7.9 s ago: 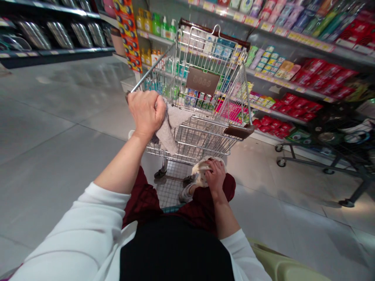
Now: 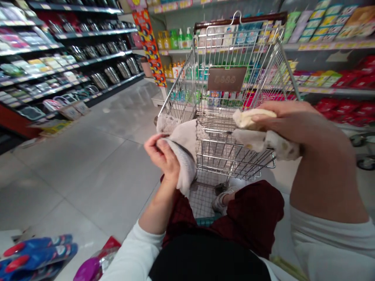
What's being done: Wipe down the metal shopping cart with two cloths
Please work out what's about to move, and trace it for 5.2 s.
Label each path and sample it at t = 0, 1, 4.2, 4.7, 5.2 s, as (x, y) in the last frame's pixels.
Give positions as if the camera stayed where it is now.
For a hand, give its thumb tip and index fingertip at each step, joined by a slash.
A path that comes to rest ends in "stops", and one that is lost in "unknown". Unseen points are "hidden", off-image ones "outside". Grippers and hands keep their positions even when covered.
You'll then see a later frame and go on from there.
grey cloth: (183, 150) (185, 161) (163, 149) (162, 142) (162, 134)
cream cloth with brown dots: (261, 133) (253, 135) (254, 133) (253, 133) (254, 137)
left hand: (167, 143)/(166, 138) (179, 154)/(174, 153) (168, 132)/(170, 131) unknown
right hand: (258, 117)/(254, 118) (251, 122)/(249, 126) (248, 120)/(245, 121) (250, 118)/(244, 119) (245, 126)/(248, 130)

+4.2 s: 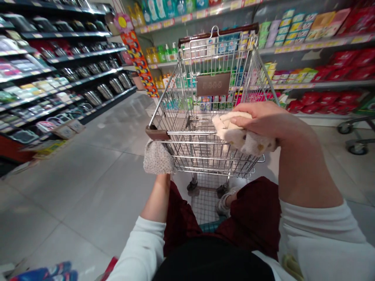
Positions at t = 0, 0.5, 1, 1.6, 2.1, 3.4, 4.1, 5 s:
metal shopping cart: (210, 117) (209, 117) (210, 117) (206, 119) (201, 120) (207, 118) (220, 123) (207, 118)
grey cloth: (158, 158) (157, 151) (155, 143) (186, 146) (175, 146) hidden (154, 124) (174, 115)
cream cloth with brown dots: (240, 133) (240, 133) (240, 136) (226, 129) (257, 96) (200, 113) (250, 98) (226, 111)
right hand: (233, 121)/(231, 122) (234, 120)/(230, 121) (230, 127)/(234, 131) (227, 137)/(221, 136) (268, 88)/(257, 87) (197, 95)/(202, 99) (257, 71)/(264, 77) (236, 78)/(238, 89)

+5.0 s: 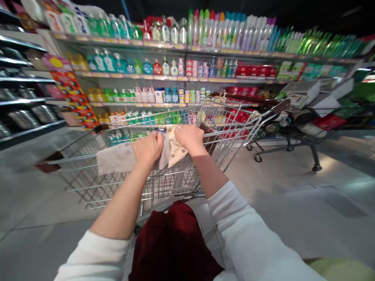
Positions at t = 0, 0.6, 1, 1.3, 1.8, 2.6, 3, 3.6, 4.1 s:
metal shopping cart: (161, 156) (155, 163) (150, 164) (156, 164) (156, 163) (157, 162) stops
grey cloth: (126, 158) (121, 160) (133, 158) (133, 160) (132, 160) (133, 159) stops
cream cloth with brown dots: (176, 148) (167, 149) (215, 191) (279, 140) (261, 141) (272, 140) (245, 159) (241, 172) (239, 158)
left hand: (159, 133)/(157, 140) (157, 136)/(152, 139) (162, 136)/(159, 142) (163, 136)/(161, 142) (162, 136)/(162, 142) (164, 137)/(164, 143) stops
right hand: (178, 127)/(182, 132) (166, 141)/(166, 136) (223, 179)/(221, 173) (290, 132)/(294, 128) (278, 128)/(276, 124) (290, 135)/(291, 131) (250, 148)/(258, 143) (242, 163)/(248, 159) (231, 160)/(238, 149)

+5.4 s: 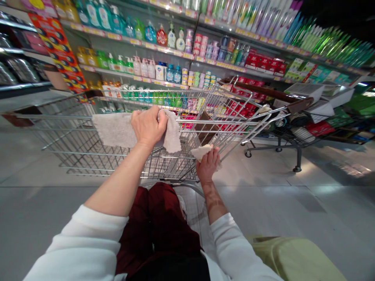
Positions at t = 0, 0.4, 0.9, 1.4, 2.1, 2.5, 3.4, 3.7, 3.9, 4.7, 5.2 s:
cream cloth with brown dots: (204, 155) (205, 157) (210, 139) (190, 162) (192, 144) (184, 165) (183, 161) (182, 165) (187, 155) (189, 160) (223, 135)
right hand: (199, 158)/(203, 150) (208, 161)/(208, 152) (198, 139)/(199, 133) (188, 165)/(183, 163) (179, 147)/(180, 144) (179, 167)/(173, 165) (170, 164)/(164, 159) (174, 166)/(168, 167) (194, 149)/(188, 144) (187, 160)/(183, 160) (223, 136)/(220, 131)

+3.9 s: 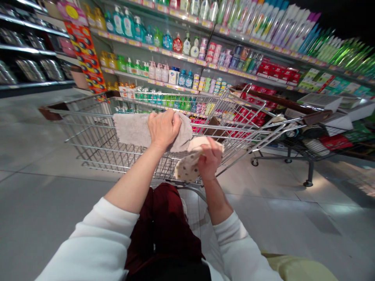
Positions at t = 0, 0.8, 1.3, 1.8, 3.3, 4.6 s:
metal shopping cart: (167, 140) (166, 139) (166, 139) (169, 140) (184, 140) (184, 136)
grey cloth: (142, 130) (142, 129) (141, 130) (143, 130) hidden (156, 152)
cream cloth with brown dots: (196, 158) (196, 163) (232, 141) (205, 167) (217, 139) (217, 129)
right hand: (203, 152)/(197, 147) (194, 163)/(190, 163) (233, 142)/(230, 136) (212, 165)/(207, 160) (206, 116)/(212, 123) (207, 113)/(211, 118)

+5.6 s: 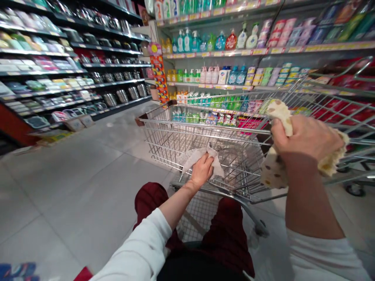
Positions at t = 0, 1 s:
grey cloth: (200, 160) (184, 151)
left hand: (209, 165)/(213, 160) (188, 153)/(189, 145)
right hand: (276, 123)/(282, 130) (274, 131)/(286, 140)

